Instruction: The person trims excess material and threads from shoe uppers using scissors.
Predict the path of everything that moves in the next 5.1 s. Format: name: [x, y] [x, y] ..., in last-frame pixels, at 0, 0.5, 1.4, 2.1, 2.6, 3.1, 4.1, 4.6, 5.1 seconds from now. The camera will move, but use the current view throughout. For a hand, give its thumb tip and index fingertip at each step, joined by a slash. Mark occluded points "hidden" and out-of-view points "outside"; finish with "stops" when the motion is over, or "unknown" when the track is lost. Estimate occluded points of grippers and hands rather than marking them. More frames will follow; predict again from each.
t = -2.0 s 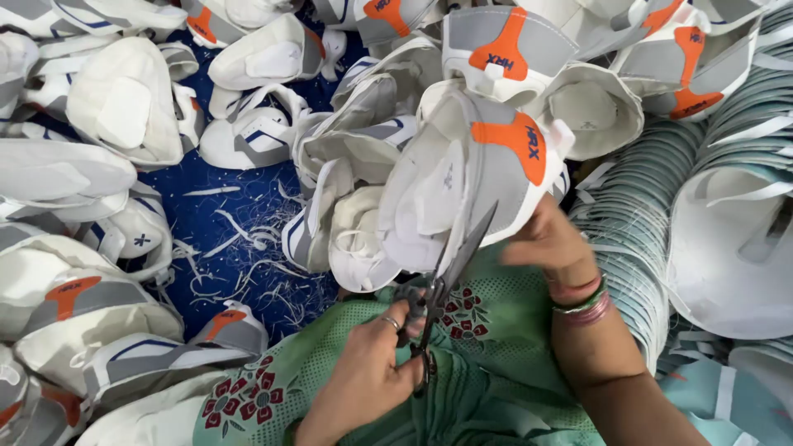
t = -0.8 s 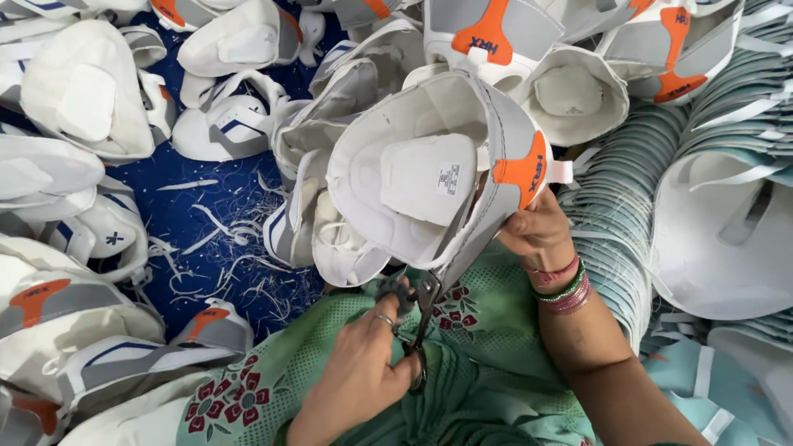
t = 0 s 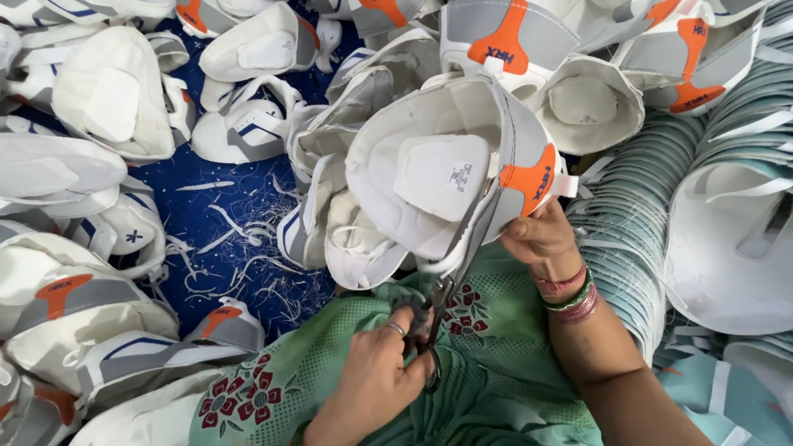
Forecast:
large metal scissors: [445, 287] [437, 280] [460, 299] [217, 273] hidden hidden [436, 299] [398, 256] [506, 283]
white and grey shoe upper with orange heel: [449, 171] [444, 178] [465, 157] [549, 199] hidden hidden hidden hidden hidden
white and grey shoe upper with orange heel: hidden hidden hidden [465, 128] [465, 128] [465, 128] [552, 167] [576, 182] outside
left hand: [427, 360]/[414, 324] [426, 353]/[414, 321] [439, 391]/[441, 341] [320, 300]/[286, 282] unknown
right hand: [517, 228]/[506, 174] [489, 245]/[480, 195] [526, 244]/[510, 191] [608, 148]/[588, 115] [437, 180]/[424, 164] [422, 215]/[415, 199] [582, 137]/[591, 139] [651, 154]/[662, 161] [772, 191]/[761, 188]

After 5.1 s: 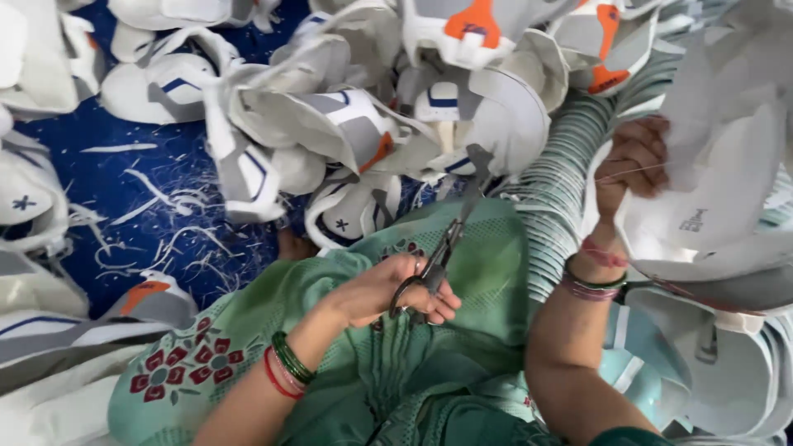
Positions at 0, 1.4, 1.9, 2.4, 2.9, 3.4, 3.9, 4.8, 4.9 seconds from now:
large metal scissors: [449, 242] [265, 233] [350, 282] [440, 321] [447, 308] [418, 331] [415, 332] [375, 304] [347, 302]
white and grey shoe upper with orange heel: [700, 192] [453, 247] [457, 220] [456, 215] [457, 217] [465, 211] [459, 213] [452, 216] [451, 216]
left hand: [436, 298]/[445, 296] [338, 278]/[315, 262] [391, 295]/[365, 279] [415, 390]/[436, 381] [426, 381]/[442, 369] [396, 399]/[416, 392] [387, 402]/[411, 393] [409, 370]/[404, 347] [391, 358]/[383, 341]
right hand: [669, 137]/[661, 134] [500, 262]/[507, 245] [490, 228]/[495, 229] [483, 228]/[494, 228] [487, 238]/[493, 234] [483, 260]/[470, 246] [473, 260]/[462, 242] [426, 280]/[419, 229] [430, 277]/[423, 236]

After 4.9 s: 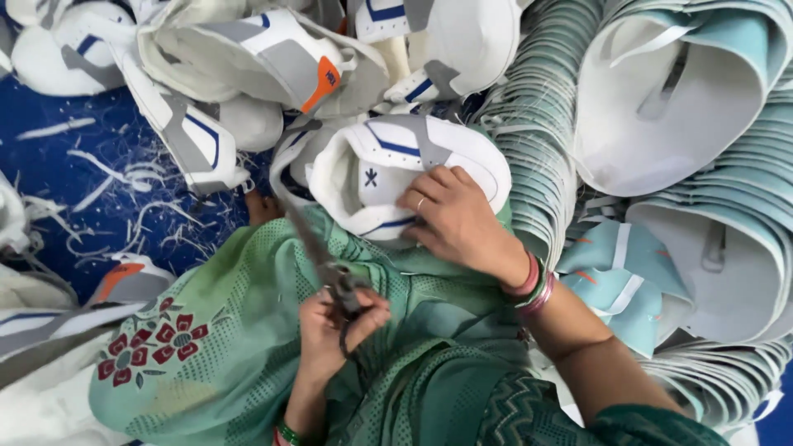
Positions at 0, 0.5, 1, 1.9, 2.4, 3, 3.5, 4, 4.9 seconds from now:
large metal scissors: [330, 270] [349, 198] [348, 177] [364, 212] [380, 222] [375, 233] [368, 233] [297, 207] [357, 161]
white and grey shoe upper with orange heel: [409, 173] [479, 140] [410, 168] [396, 156] [396, 156] [396, 156] [407, 141] [438, 100] [451, 173]
white and grey shoe upper with blue stripes: hidden hidden hidden hidden outside [245, 55] [265, 59] stops
left hand: [382, 323]/[373, 307] [399, 223]/[379, 211] [370, 231]/[345, 201] [312, 236]/[311, 216] [325, 239]/[328, 220] [327, 251]/[328, 230] [316, 252]/[320, 224] [274, 250]/[261, 224] [358, 223]/[338, 202]
right hand: [415, 236]/[400, 191] [552, 165]/[528, 143] [423, 189]/[416, 178] unknown

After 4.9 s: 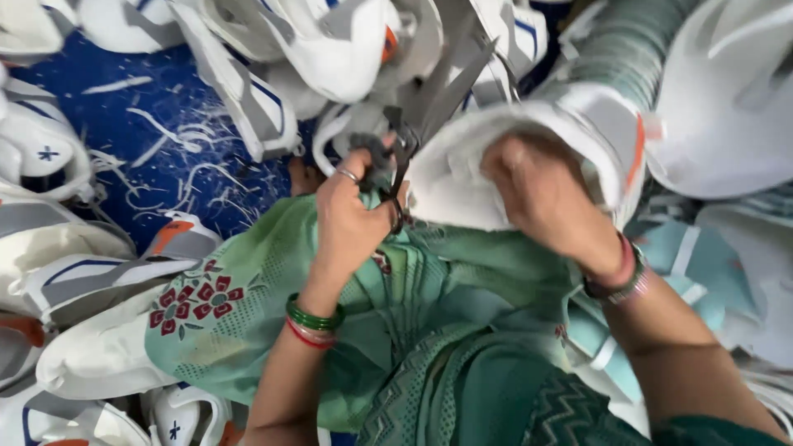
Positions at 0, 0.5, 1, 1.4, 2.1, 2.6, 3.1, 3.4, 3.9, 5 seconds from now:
large metal scissors: [411, 136] [388, 187] [371, 153] [366, 119] [402, 224] [460, 272] [468, 240] [465, 222] [441, 229] [396, 226]
white and grey shoe upper with orange heel: [527, 161] [521, 144] [518, 152] [528, 152] [566, 143] [508, 128] [495, 133] [494, 131] [499, 130] [485, 138]
left hand: [404, 200]/[386, 177] [330, 209]/[334, 173] [418, 201]/[388, 163] [412, 159]/[390, 156] [446, 227]/[427, 222] [465, 304]/[455, 294] [461, 309]/[454, 306] [460, 292]/[447, 290] [442, 298]/[442, 291] [448, 251]/[404, 228]
right hand: [494, 176]/[494, 170] [505, 137]/[506, 141] [521, 187]/[505, 164] [539, 233]/[535, 223] [549, 162]/[565, 128] [521, 147]/[517, 134] [534, 138]/[533, 130] [527, 145]/[529, 140] [517, 164]/[534, 120] [521, 164]/[526, 160]

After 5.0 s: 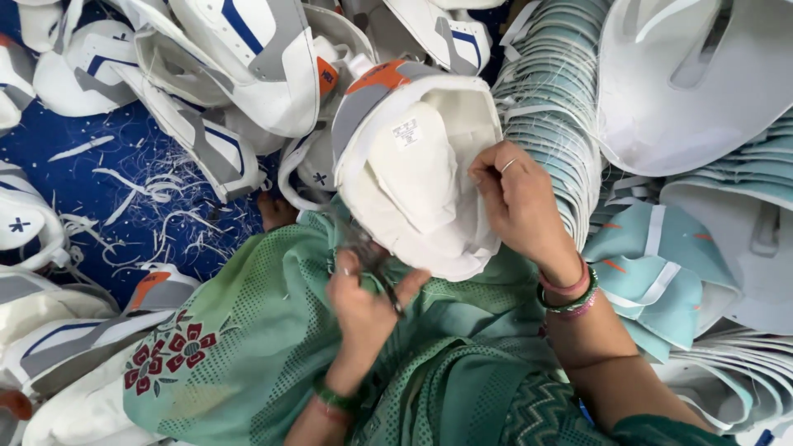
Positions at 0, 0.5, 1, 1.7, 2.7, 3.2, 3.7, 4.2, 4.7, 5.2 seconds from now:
large metal scissors: [369, 254] [195, 201] [49, 240] [253, 199] [263, 188] [267, 178] [237, 193] [285, 185] [266, 196] [283, 201]
white and grey shoe upper with orange heel: [419, 167] [370, 142] [210, 116] outside outside [389, 1] outside [386, 2] outside [389, 5]
left hand: [424, 269]/[378, 254] [323, 213]/[290, 227] [179, 216]/[159, 221] [244, 237]/[200, 213] [234, 249]/[208, 224] [250, 237]/[220, 212] [237, 236]/[210, 212] [249, 236]/[233, 212] [225, 242]/[198, 212] [247, 240]/[229, 222]
right hand: [480, 174]/[482, 170] [528, 143]/[532, 77] [339, 104]/[335, 4] [465, 61]/outside [477, 70]/outside [457, 79]/outside [465, 53]/[433, 9] [495, 8]/outside [496, 0]/outside outside

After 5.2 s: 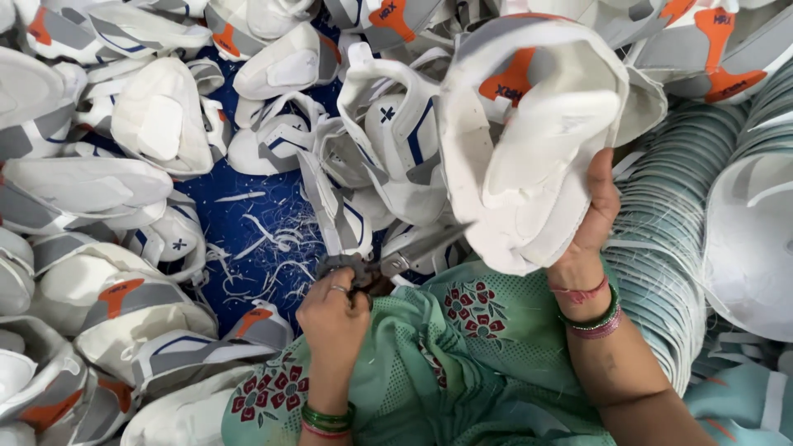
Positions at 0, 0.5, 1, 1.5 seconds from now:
large metal scissors: [394, 264] [327, 237] [295, 259] [421, 298]
white and grey shoe upper with orange heel: [533, 142] [455, 163] [391, 220] [497, 153]
left hand: [356, 290]/[349, 271] [366, 280]/[369, 264] [363, 300]/[340, 281] [427, 348]/[423, 314]
right hand: [613, 153]/[545, 106] [487, 241]/[480, 194] [436, 249]/[406, 238] [502, 214]/[515, 173]

